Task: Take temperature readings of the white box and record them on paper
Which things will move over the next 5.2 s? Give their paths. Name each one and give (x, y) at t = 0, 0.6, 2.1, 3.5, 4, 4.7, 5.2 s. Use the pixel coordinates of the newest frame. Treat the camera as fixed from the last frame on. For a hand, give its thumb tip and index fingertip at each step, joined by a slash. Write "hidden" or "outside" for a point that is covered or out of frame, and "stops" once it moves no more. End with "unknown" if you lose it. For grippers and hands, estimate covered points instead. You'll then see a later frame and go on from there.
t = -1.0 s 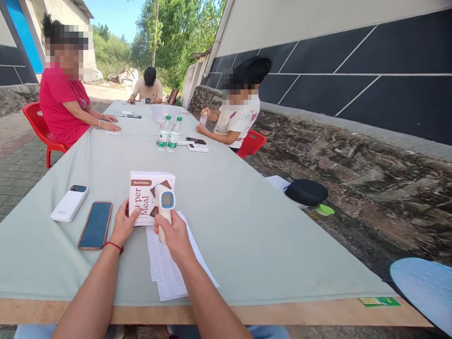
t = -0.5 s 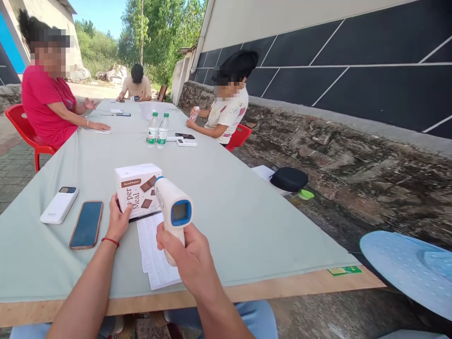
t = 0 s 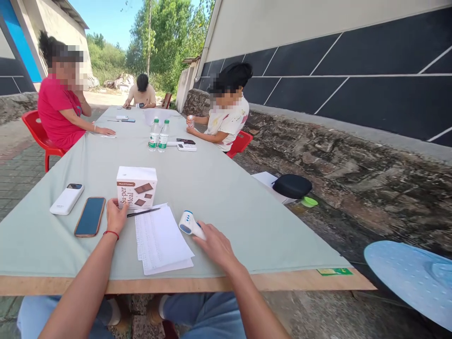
white and blue infrared thermometer: (194, 227) (202, 235) stops
black pen: (143, 212) (158, 220) (194, 272) stops
right hand: (197, 236)/(196, 224) (167, 227)/(163, 217) (172, 268)/(173, 273) stops

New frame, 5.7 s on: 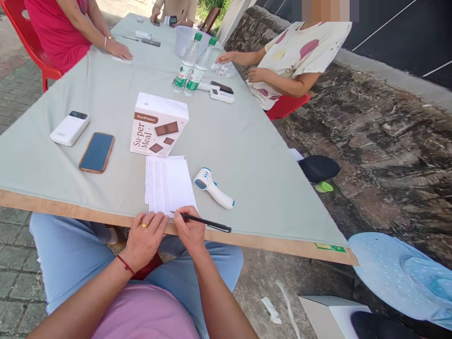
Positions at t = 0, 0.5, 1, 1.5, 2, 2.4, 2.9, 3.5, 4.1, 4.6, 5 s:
white Super Meal box: (159, 125) (159, 125) (159, 125) (159, 125) (153, 120) (156, 121) (166, 122) (165, 124) (148, 115) (149, 121) (152, 119)
white and blue infrared thermometer: (213, 188) (213, 188) (213, 188) (205, 180) (200, 164) (174, 132) (181, 138) (180, 136) (189, 121) (203, 152) (215, 178)
black pen: (203, 221) (200, 219) (179, 201) (157, 162) stops
left hand: (162, 228)/(167, 217) (161, 228)/(168, 217) (161, 234)/(166, 225) (129, 168)/(119, 156) (143, 137)/(134, 129) (141, 132)/(135, 132) (148, 136)/(139, 133) (148, 137)/(137, 132) (138, 129)/(127, 127) (140, 134)/(128, 125) unknown
right hand: (176, 213)/(176, 216) (175, 213)/(176, 217) (181, 188)/(180, 179) (189, 182)/(199, 170) (193, 172)/(193, 167) (164, 142)/(163, 153) (168, 149)/(163, 163) (167, 150)/(163, 160) (169, 142)/(169, 156) (192, 167)/(198, 156) (214, 185)/(219, 179)

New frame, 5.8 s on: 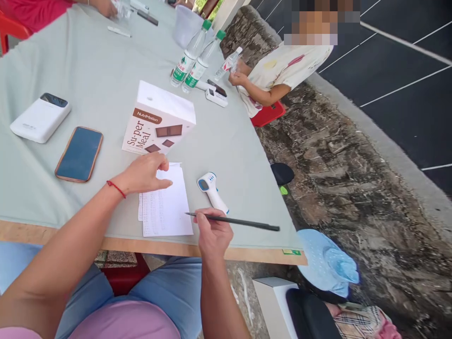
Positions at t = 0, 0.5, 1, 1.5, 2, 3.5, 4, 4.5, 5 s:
black pen: (233, 221) (206, 240) (203, 239) (202, 239) (203, 240) stops
left hand: (167, 183)/(166, 172) (155, 234)/(177, 191) stops
right hand: (197, 212)/(197, 214) (174, 234)/(173, 238) (170, 236)/(169, 240) (170, 236)/(169, 241) (172, 236)/(171, 241) (171, 236)/(170, 240) (173, 236)/(172, 240) stops

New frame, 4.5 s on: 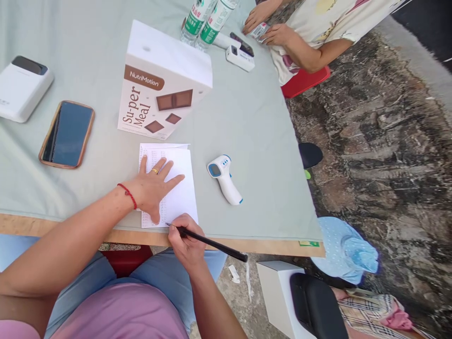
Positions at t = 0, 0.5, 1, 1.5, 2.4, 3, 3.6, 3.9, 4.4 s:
white Super Meal box: (165, 81) (165, 81) (165, 81) (155, 99) (162, 109) (163, 109) (131, 83) (121, 79) (140, 80)
white and blue infrared thermometer: (225, 180) (225, 180) (225, 180) (212, 168) (172, 166) (171, 172) hidden hidden (211, 165)
black pen: (208, 241) (210, 241) (177, 194) (156, 178) stops
left hand: (156, 222)/(182, 178) (155, 222)/(181, 177) (137, 127)/(135, 103) (142, 130)/(119, 96) (145, 119)/(136, 117) (146, 120)/(137, 119) (126, 109)/(107, 100) (121, 105)/(99, 98) (122, 113)/(105, 106)
right hand: (174, 226)/(172, 231) (176, 224)/(174, 231) (186, 186)/(185, 177) (209, 178)/(219, 169) (153, 173)/(153, 180) (151, 176)/(148, 178) (211, 169)/(192, 174) unknown

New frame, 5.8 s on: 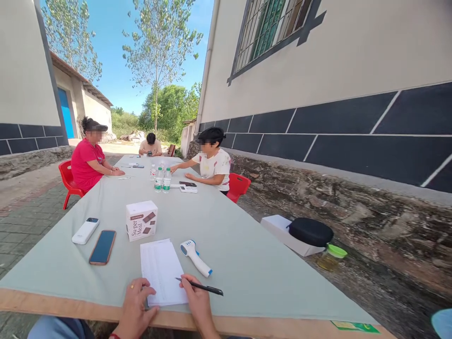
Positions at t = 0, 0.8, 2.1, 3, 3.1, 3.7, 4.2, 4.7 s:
black pen: (200, 286) (195, 293) (188, 298) (186, 296) (187, 298) stops
left hand: (153, 304)/(155, 293) (157, 303)/(161, 301) (171, 334)/(165, 308) (169, 330)/(164, 307) (169, 330)/(164, 307) (170, 333)/(164, 307) stops
right hand: (182, 275)/(182, 278) (175, 293)/(174, 293) (173, 300)/(174, 305) (172, 300)/(172, 305) (172, 300)/(173, 305) stops

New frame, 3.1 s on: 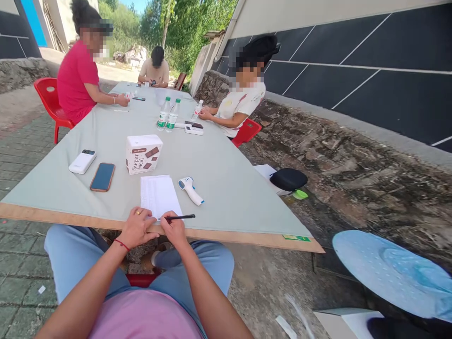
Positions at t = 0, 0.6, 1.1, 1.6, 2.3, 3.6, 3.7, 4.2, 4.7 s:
black pen: (177, 218) (178, 218) (179, 219) (181, 218) (181, 219) (182, 219) (182, 217) (181, 226) (172, 225)
left hand: (159, 235)/(155, 222) (159, 237)/(156, 223) (160, 237)/(156, 223) (160, 237)/(156, 223) (160, 237)/(156, 223) (159, 237)/(156, 224) (160, 237)/(156, 224) (147, 216)/(149, 214) (145, 213)/(145, 209)
right hand: (163, 218)/(163, 221) (164, 219)/(163, 222) (165, 219)/(164, 222) (166, 219)/(165, 222) (166, 219)/(166, 222) (167, 219)/(167, 223) (168, 219)/(168, 223) (176, 213)/(175, 208) (169, 214)/(173, 207)

